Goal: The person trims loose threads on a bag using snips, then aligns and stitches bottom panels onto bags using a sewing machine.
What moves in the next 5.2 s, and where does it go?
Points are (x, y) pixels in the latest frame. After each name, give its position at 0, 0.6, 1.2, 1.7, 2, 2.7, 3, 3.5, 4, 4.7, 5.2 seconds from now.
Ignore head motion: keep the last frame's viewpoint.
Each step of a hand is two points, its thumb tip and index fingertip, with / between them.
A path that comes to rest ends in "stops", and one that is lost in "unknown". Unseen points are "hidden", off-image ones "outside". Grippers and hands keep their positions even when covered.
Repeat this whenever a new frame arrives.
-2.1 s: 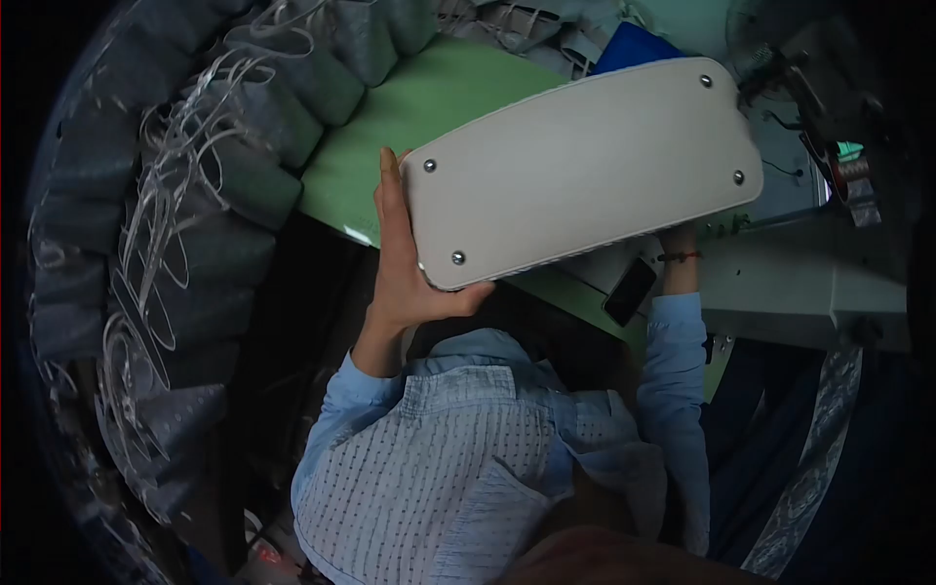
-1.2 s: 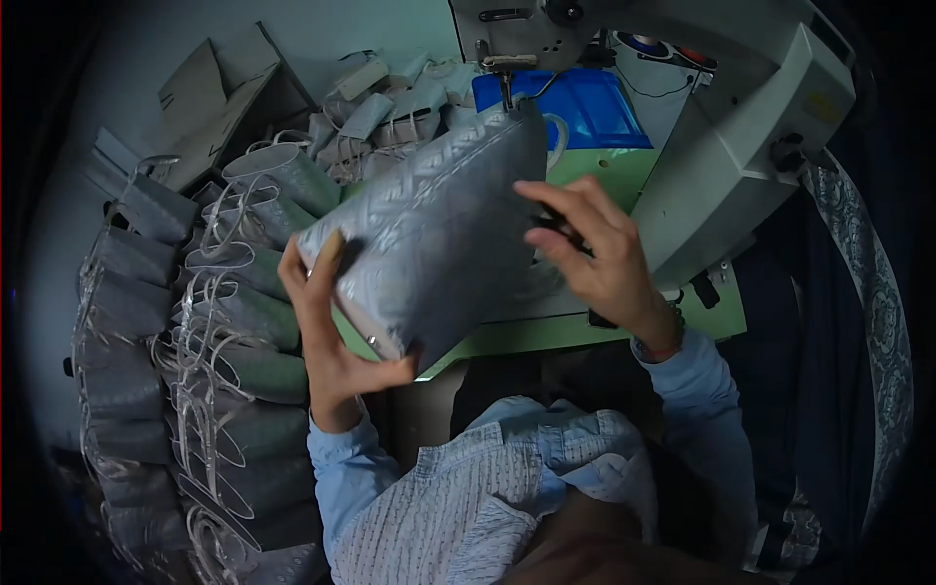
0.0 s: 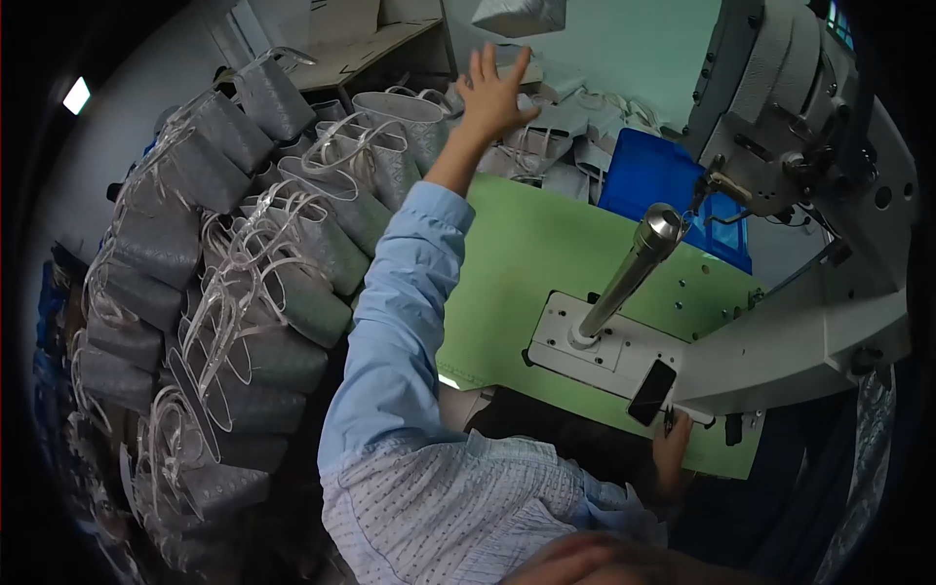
silver patterned tote bag: (519, 15) (556, 90) (556, 90) (556, 90) (556, 90) (556, 90) (556, 90) (556, 90) hidden hidden hidden
silver patterned tote bag: (409, 129) (418, 136) (437, 152) (484, 191) (498, 207) (511, 221) (524, 273) (515, 332) (382, 289) (377, 317) (531, 281)
silver patterned tote bag: (377, 164) (377, 164) (377, 164) (430, 206) (442, 228) (442, 228) (455, 233) (582, 164) stops
silver patterned tote bag: (339, 202) (339, 202) (339, 202) (339, 202) (366, 210) (381, 238) stops
left hand: (534, 112)/(524, 49) (446, 141)/(426, 104) (437, 163)/(425, 161) (467, 249)/(459, 237) (378, 216)/(359, 185) (345, 251)/(337, 209) (449, 268)/(400, 232) (445, 445)/(398, 329) (354, 424)/(238, 377) (268, 388)/(303, 323) (442, 449)/(421, 294)
right hand: (660, 421)/(672, 405) (676, 431)/(685, 423) (627, 417)/(627, 407) (473, 262)/(464, 225) (483, 269)/(489, 250) (492, 261)/(495, 247) (505, 255)/(524, 254) (548, 211)/(557, 223) (604, 365)/(665, 294) (570, 440)/(562, 316) (702, 275)/(683, 244)

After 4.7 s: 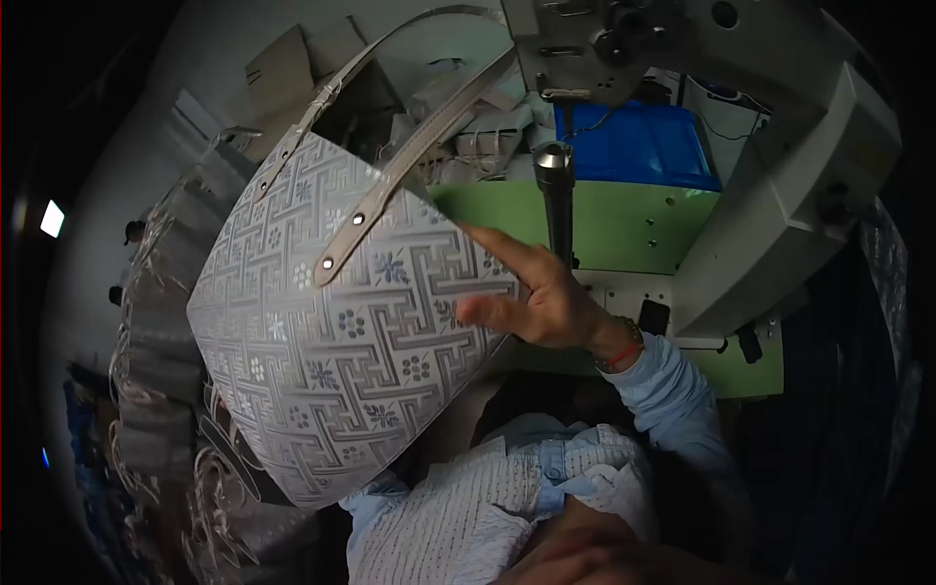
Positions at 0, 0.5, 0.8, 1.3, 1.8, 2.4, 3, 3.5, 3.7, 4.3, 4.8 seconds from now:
silver patterned tote bag: (351, 322) (471, 241) (520, 208) (534, 191) (520, 189) (492, 179) (493, 166) (478, 162) stops
left hand: (267, 393)/(291, 341) (400, 401)/(360, 279) (453, 294)/(442, 152) (490, 243)/(536, 152) (497, 243)/(541, 147) (475, 204)/(546, 127) (464, 198)/(547, 134) (458, 198)/(551, 131) (463, 197)/(553, 130) (459, 196)/(542, 129) (461, 192)/(538, 130)
right hand: (459, 338)/(429, 241) (594, 179)/(571, 161) (617, 160)/(597, 164) (595, 167)/(593, 152) (581, 166)/(582, 163) (573, 120)/(572, 115) (591, 130)/(578, 103) (584, 131)/(579, 124) (587, 131)/(579, 127) (541, 196)/(562, 135) (540, 187)/(559, 138)

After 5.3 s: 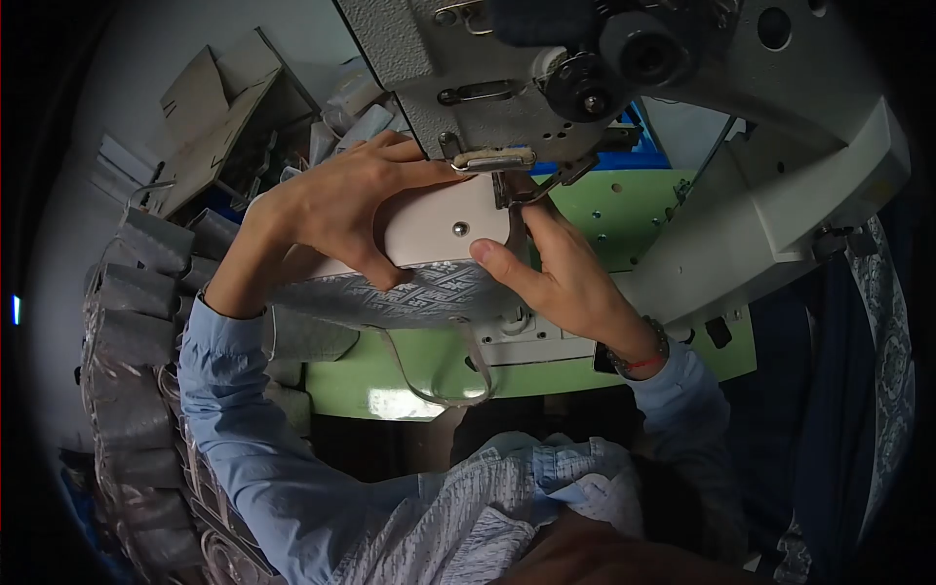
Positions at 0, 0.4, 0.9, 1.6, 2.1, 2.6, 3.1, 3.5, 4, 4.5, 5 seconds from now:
silver patterned tote bag: (395, 241) (401, 244) (397, 253) (400, 275) (409, 330) (441, 376) (445, 379) (448, 361) (444, 356) (442, 327) (446, 312)
left hand: (383, 272)/(451, 177) (387, 266)/(447, 177) (385, 264)/(453, 173) (417, 281)/(447, 163) (442, 324)/(412, 179) (475, 329)/(405, 208) (376, 499)/(384, 414) (414, 486)/(381, 408) (468, 503)/(407, 456) (466, 482)/(402, 416) (465, 473)/(397, 395)
right hand: (480, 247)/(492, 185) (468, 240)/(490, 189) (455, 232)/(479, 178) (462, 224)/(474, 203) (480, 242)/(460, 227) (496, 267)/(485, 194) (506, 292)/(514, 207) unknown

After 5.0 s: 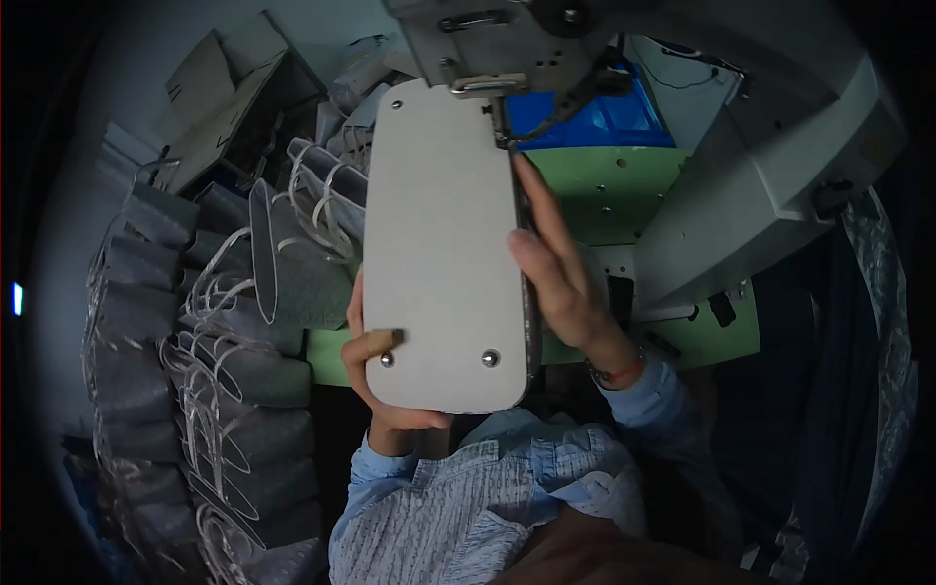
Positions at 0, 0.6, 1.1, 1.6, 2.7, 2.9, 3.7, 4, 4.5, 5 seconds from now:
silver patterned tote bag: (445, 246) (412, 281) (412, 281) (412, 281) (431, 239) (428, 237) (429, 204) (428, 185) (430, 157) (430, 142)
silver patterned tote bag: (331, 193) (344, 201) (263, 210) (187, 354) (186, 309) stops
left hand: (460, 423)/(392, 334) (379, 206)/(361, 207) (198, 263)/(186, 252) (202, 427)/(206, 424) (466, 418)/(375, 325) (464, 415)/(375, 327) (451, 358)/(385, 276) (451, 325)/(384, 244) (449, 277)/(386, 199) (441, 229)/(386, 163)
right hand: (522, 240)/(527, 167) outside/(652, 572) outside/(650, 566) outside/(658, 540) (487, 255)/(510, 156) (485, 252)/(507, 158) (488, 249)/(508, 158) (482, 252)/(508, 157) (473, 223)/(493, 138) (440, 191)/(466, 125)

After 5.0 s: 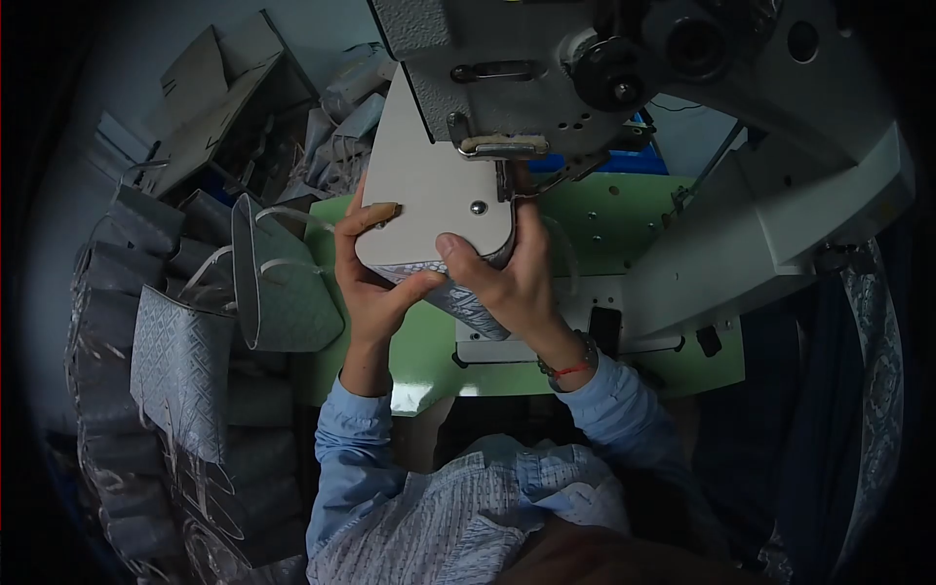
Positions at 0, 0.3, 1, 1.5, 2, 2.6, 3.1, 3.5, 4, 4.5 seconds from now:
silver patterned tote bag: (436, 190) (434, 183) (424, 199) (406, 249) (404, 263) (390, 251) (394, 246) (396, 242) (391, 253) (401, 295)
left hand: (442, 282)/(385, 204) (443, 263)/(386, 191) (461, 272)/(383, 223) (519, 329)/(412, 285) (392, 335)/(458, 241) (378, 322)/(456, 217) (379, 292)/(460, 188) (385, 273)/(460, 165) (389, 264)/(443, 155) (434, 312)/(422, 171)
right hand: (445, 246)/(474, 169) (440, 234)/(464, 178) (453, 223)/(458, 188) (478, 240)/(466, 215) (492, 230)/(458, 186) (495, 304)/(498, 177) (492, 273)/(498, 168) (457, 248)/(483, 164) (450, 228)/(467, 172) (464, 229)/(458, 201)

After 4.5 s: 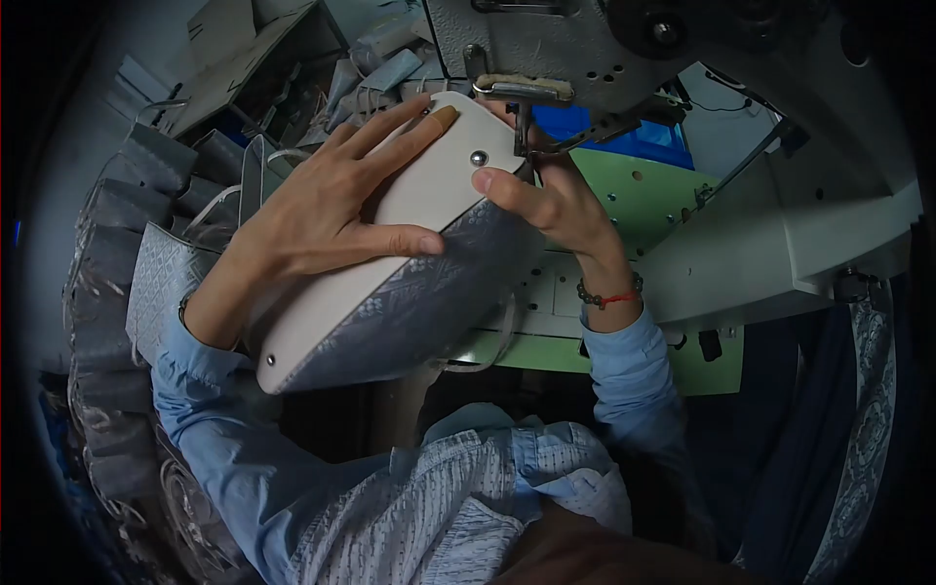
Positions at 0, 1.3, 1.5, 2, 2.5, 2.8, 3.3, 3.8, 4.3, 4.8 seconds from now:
silver patterned tote bag: (398, 249) (446, 328) (447, 331) (422, 340) (436, 311) (433, 298) (435, 265) (438, 226) (443, 190) (445, 161)
left hand: (433, 271)/(439, 121) (447, 489)/(369, 372) (449, 486)/(356, 386) (440, 498)/(373, 438) (341, 416)/(365, 338) (382, 413)/(360, 323) (434, 450)/(369, 364) (441, 400)/(368, 303) (448, 351)/(375, 246) (456, 293)/(385, 192)
right hand: (477, 187)/(474, 157) (484, 209)/(479, 152) (483, 211)/(477, 153) (529, 226)/(540, 144) (520, 236)/(538, 153) (519, 241)/(534, 156) unknown

